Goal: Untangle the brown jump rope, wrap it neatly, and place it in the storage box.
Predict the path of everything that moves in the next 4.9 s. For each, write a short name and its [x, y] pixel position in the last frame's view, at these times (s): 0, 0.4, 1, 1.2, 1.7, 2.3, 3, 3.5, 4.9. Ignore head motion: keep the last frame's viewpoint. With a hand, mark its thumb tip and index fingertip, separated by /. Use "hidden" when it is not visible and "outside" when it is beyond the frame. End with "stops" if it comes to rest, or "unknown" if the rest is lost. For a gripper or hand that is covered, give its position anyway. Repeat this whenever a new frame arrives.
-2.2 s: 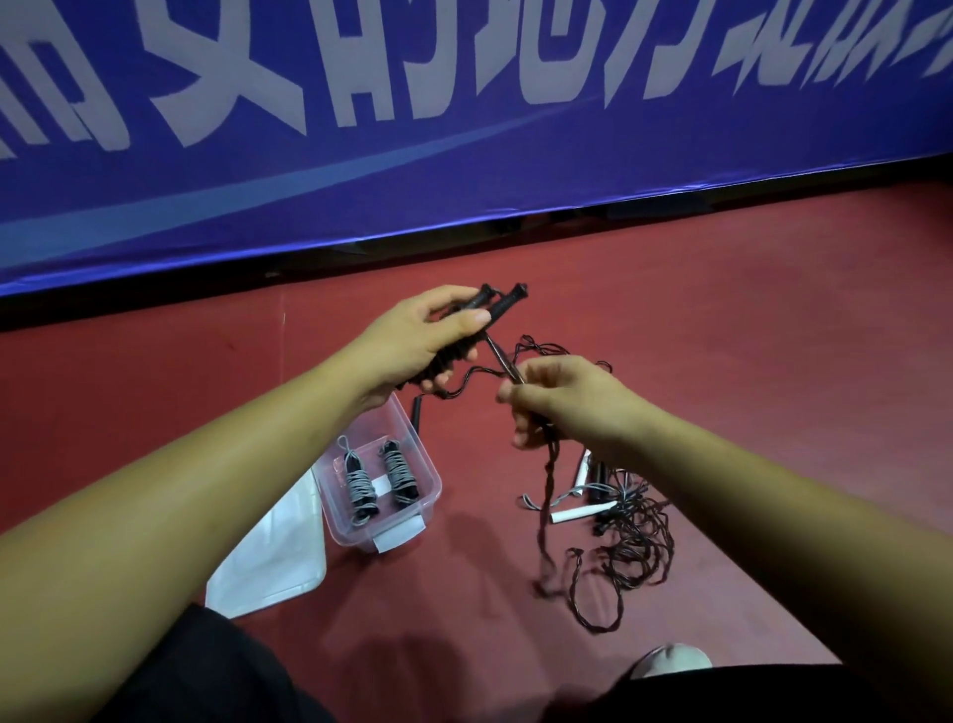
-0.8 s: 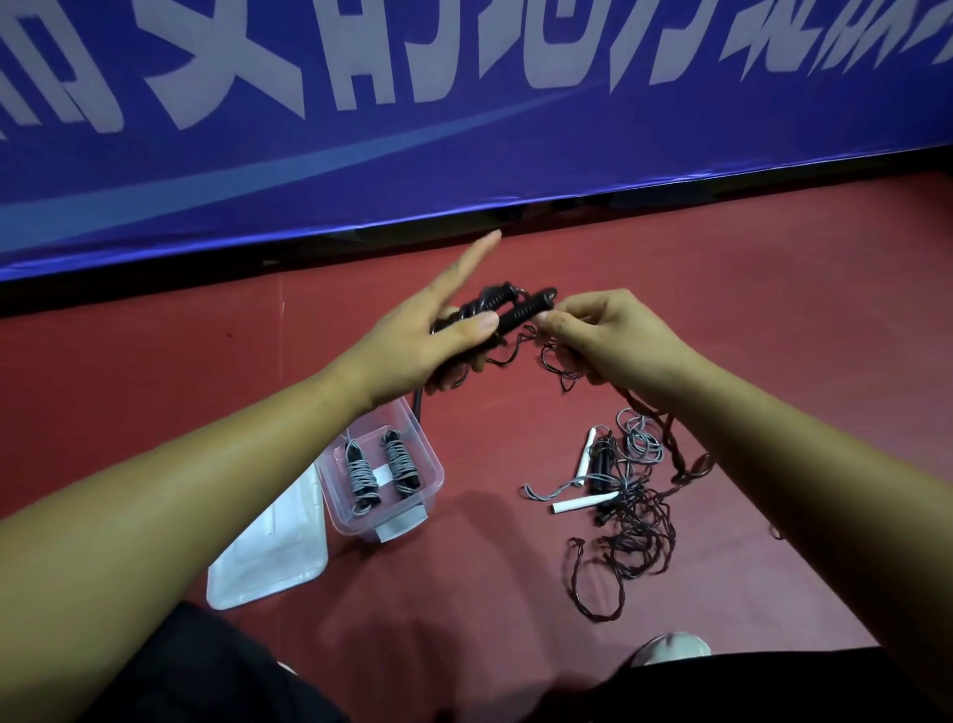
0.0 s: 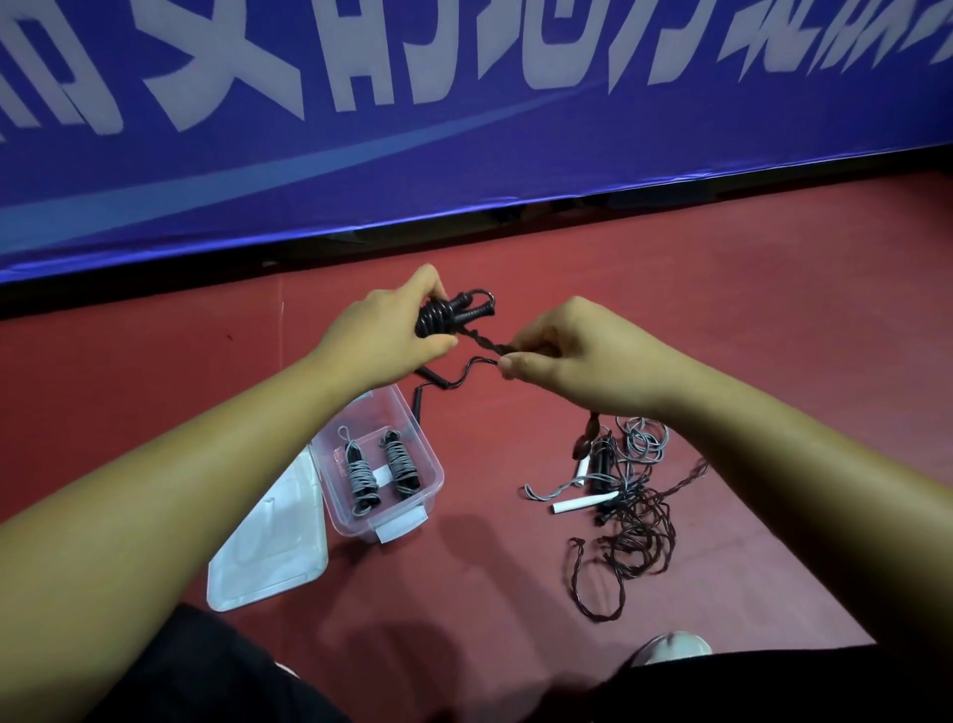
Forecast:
dark brown jump rope with black handles: [439, 318] [491, 384] [453, 345] [454, 343] [428, 336] [477, 352] [474, 356] [450, 343] [481, 339]
left hand: [455, 340]/[438, 304] [537, 415]/[490, 402] [481, 285]/[507, 301] [482, 285]/[485, 303] [463, 287]/[465, 293] [502, 383]/[493, 349] [518, 333]/[506, 344] [473, 265]/[488, 282] [525, 350]/[488, 356]
right hand: [502, 362]/[525, 385] [517, 322]/[529, 344] [550, 349]/[533, 351] [557, 367]/[532, 351] [554, 336]/[542, 339] [526, 335]/[529, 352] [533, 295]/[554, 302] [538, 317]/[549, 334] [507, 308]/[520, 340]

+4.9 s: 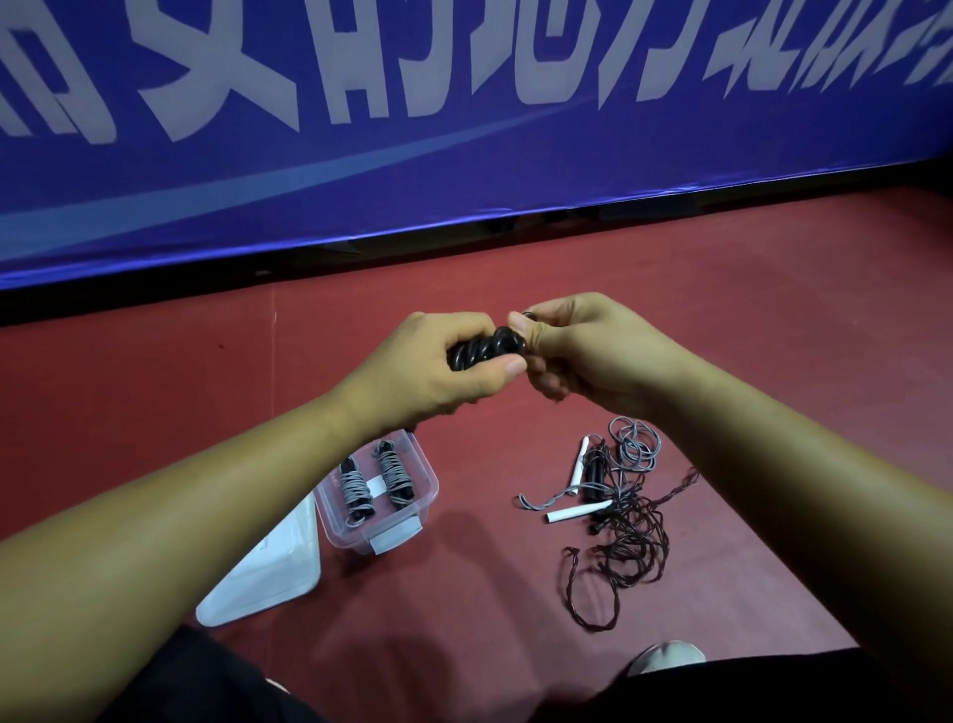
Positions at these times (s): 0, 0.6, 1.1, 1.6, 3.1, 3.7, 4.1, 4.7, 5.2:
dark brown jump rope with black handles: [479, 350] [491, 360] [487, 358] [465, 364] [488, 373] [476, 375] [481, 380] [477, 384] [455, 381]
left hand: [523, 361]/[486, 367] [497, 272]/[529, 279] [484, 263]/[529, 292] [466, 276]/[505, 308] [504, 300]/[534, 336] [503, 305]/[545, 334] [511, 309]/[529, 345] [513, 317]/[539, 352] [506, 310]/[529, 352]
right hand: [505, 320]/[517, 351] [526, 305]/[552, 303] [531, 282]/[543, 274] [516, 288]/[508, 290] [529, 304]/[532, 289] [532, 292]/[528, 284] [537, 312]/[528, 297] [531, 319]/[537, 312] [544, 323]/[535, 308]

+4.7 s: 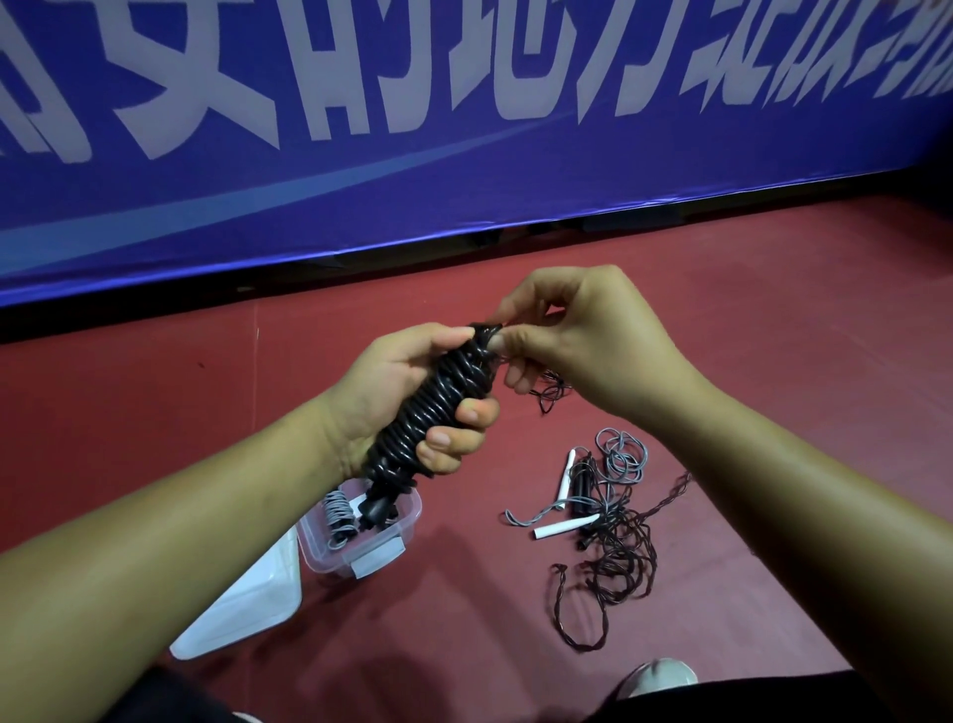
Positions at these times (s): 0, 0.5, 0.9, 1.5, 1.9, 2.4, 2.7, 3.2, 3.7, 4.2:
dark brown jump rope with black handles: [432, 414] [412, 412] [417, 410] [424, 420] [431, 416] [432, 377] [350, 373] [335, 469] [347, 491] [359, 497]
left hand: [478, 339]/[504, 376] [469, 333]/[492, 376] [478, 340]/[498, 376] [477, 353]/[482, 387] [480, 354]/[474, 394] [409, 396]/[422, 396] [334, 391]/[345, 389] [337, 497]/[332, 463] [340, 504]/[337, 497] [396, 429]/[390, 429]
right hand: [496, 341]/[501, 334] [508, 346]/[496, 331] [484, 361]/[516, 345] [492, 331]/[490, 345] [528, 300]/[518, 322] [520, 286]/[504, 304] [381, 321]/[390, 298] [332, 434]/[336, 428] [348, 475]/[350, 466] [478, 416]/[480, 402]

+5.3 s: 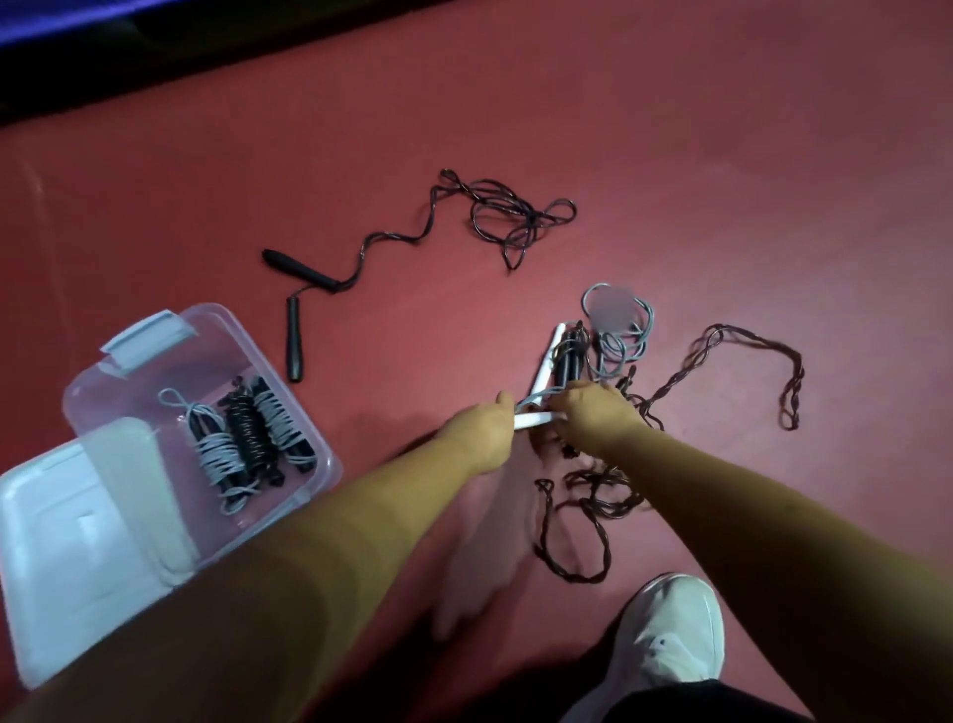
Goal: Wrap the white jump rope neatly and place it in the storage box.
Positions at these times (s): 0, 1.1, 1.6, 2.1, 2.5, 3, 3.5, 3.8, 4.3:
twisted brown jump rope with black handles: [572, 365] [684, 620] outside stops
left hand: [494, 427]/[499, 411] [60, 457]/[78, 415] [103, 334]/[171, 412] unknown
right hand: [552, 423]/[549, 412] [570, 155]/[588, 242] [617, 224]/[609, 298] [636, 303]/[657, 363] [150, 439]/[260, 513] [611, 377]/[634, 430] [184, 478]/[310, 569] [549, 402]/[593, 457] [374, 442]/[422, 496]

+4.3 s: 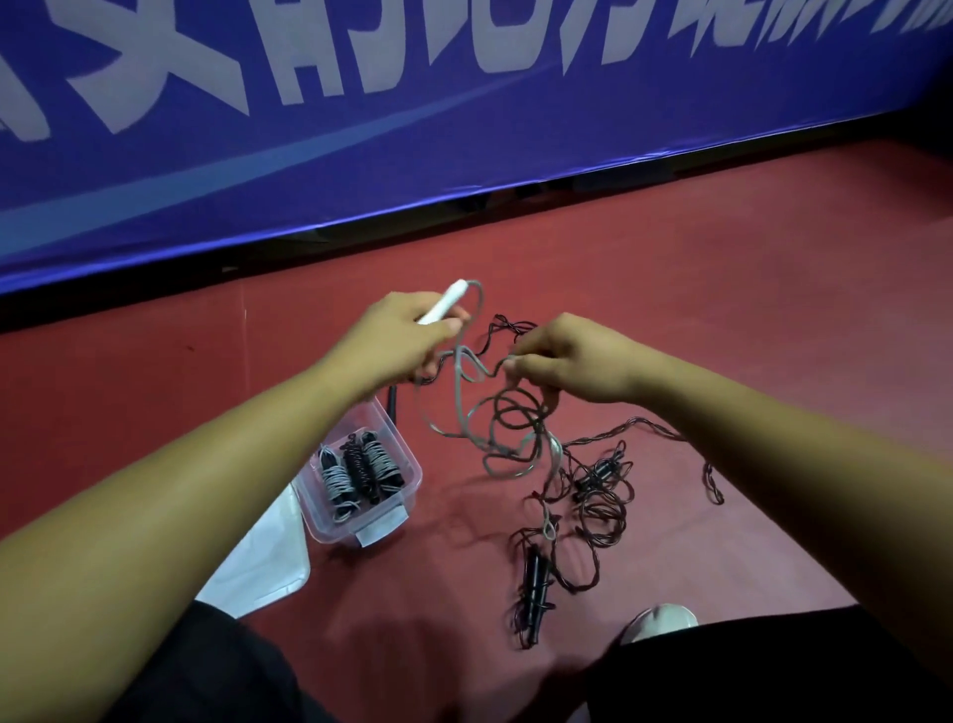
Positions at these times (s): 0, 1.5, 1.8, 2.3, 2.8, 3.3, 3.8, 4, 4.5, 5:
white-handled jump rope with gray cord: [503, 410] [519, 399] [499, 390] [518, 393] [514, 397] [506, 405] [497, 359] [537, 350] [494, 367] [503, 371]
left hand: [449, 321]/[461, 319] [452, 331]/[464, 338] [470, 310]/[462, 330] [377, 337]/[366, 341] [495, 340]/[490, 377] [493, 351]/[486, 362] [368, 308]/[373, 316] [338, 325]/[344, 332] [479, 304]/[488, 313] [492, 341]/[500, 336]
right hand: [506, 361]/[514, 383] [510, 361]/[522, 384] [505, 351]/[516, 369] [518, 373]/[536, 397] [500, 357]/[514, 377] [505, 384]/[514, 379] [562, 357]/[576, 378] [593, 323]/[590, 352] [505, 296]/[520, 335] [519, 295]/[538, 310]

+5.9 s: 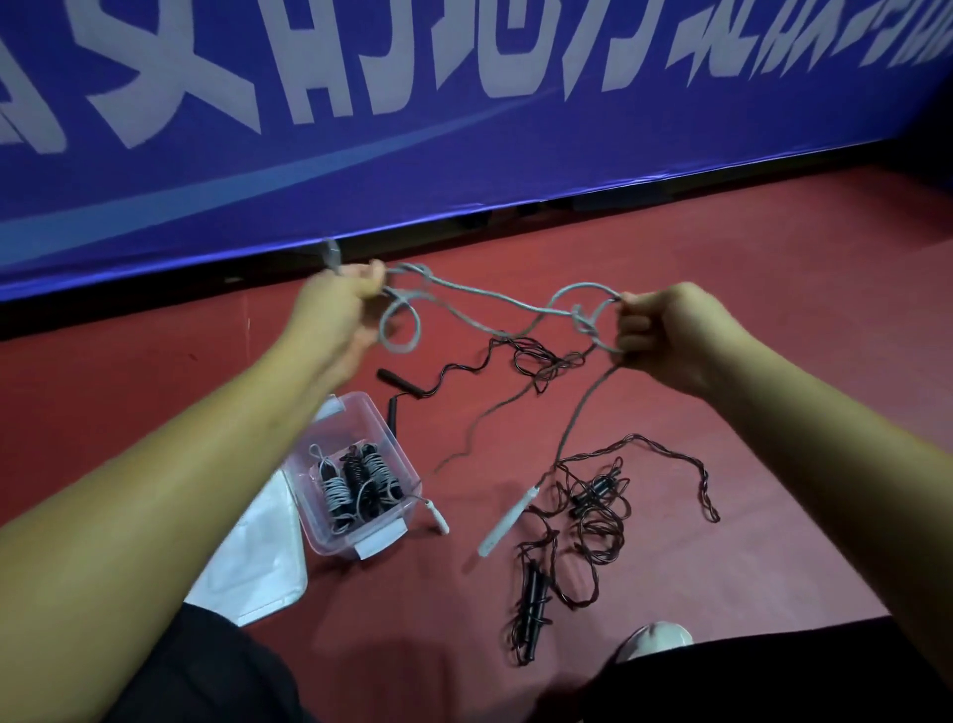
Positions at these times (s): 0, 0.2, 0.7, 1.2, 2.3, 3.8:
white-handled jump rope with gray cord: [506, 321] [486, 356] [516, 347] [496, 360] [499, 337] [492, 405]
left hand: [386, 273]/[391, 275] [398, 288]/[397, 294] [464, 299]/[478, 310] [384, 280]/[379, 291] [473, 271]/[483, 282] [442, 297]/[472, 313]
right hand: [619, 309]/[619, 307] [576, 377]/[593, 381] [527, 314]/[525, 336] [537, 368]/[540, 398] [533, 306]/[514, 328] [565, 303]/[553, 317]

